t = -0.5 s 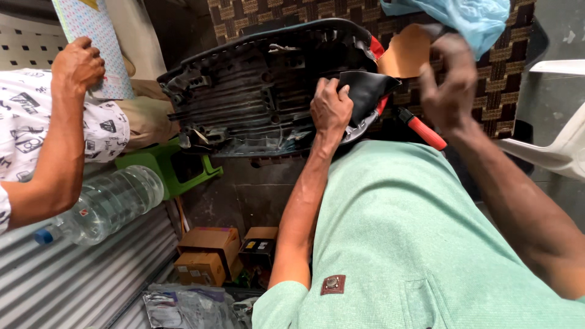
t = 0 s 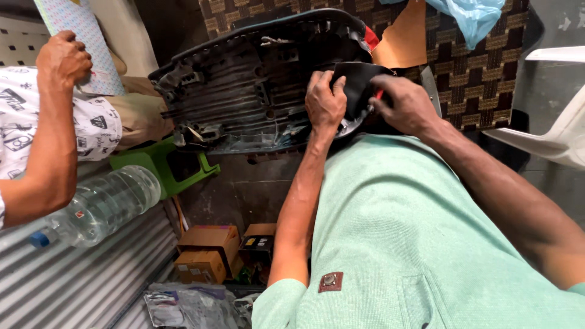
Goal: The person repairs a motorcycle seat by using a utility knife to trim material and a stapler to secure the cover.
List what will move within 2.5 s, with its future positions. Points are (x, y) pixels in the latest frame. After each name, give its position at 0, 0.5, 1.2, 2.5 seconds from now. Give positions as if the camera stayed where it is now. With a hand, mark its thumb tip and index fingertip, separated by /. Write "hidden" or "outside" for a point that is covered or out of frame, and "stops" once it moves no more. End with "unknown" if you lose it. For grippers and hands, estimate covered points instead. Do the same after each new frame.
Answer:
left hand: (343, 77)/(336, 74) (377, 113)/(379, 91) (345, 88)/(336, 72) (338, 80)/(329, 69)
right hand: (373, 104)/(375, 80) (381, 108)/(379, 82) (443, 76)/(444, 68) unknown

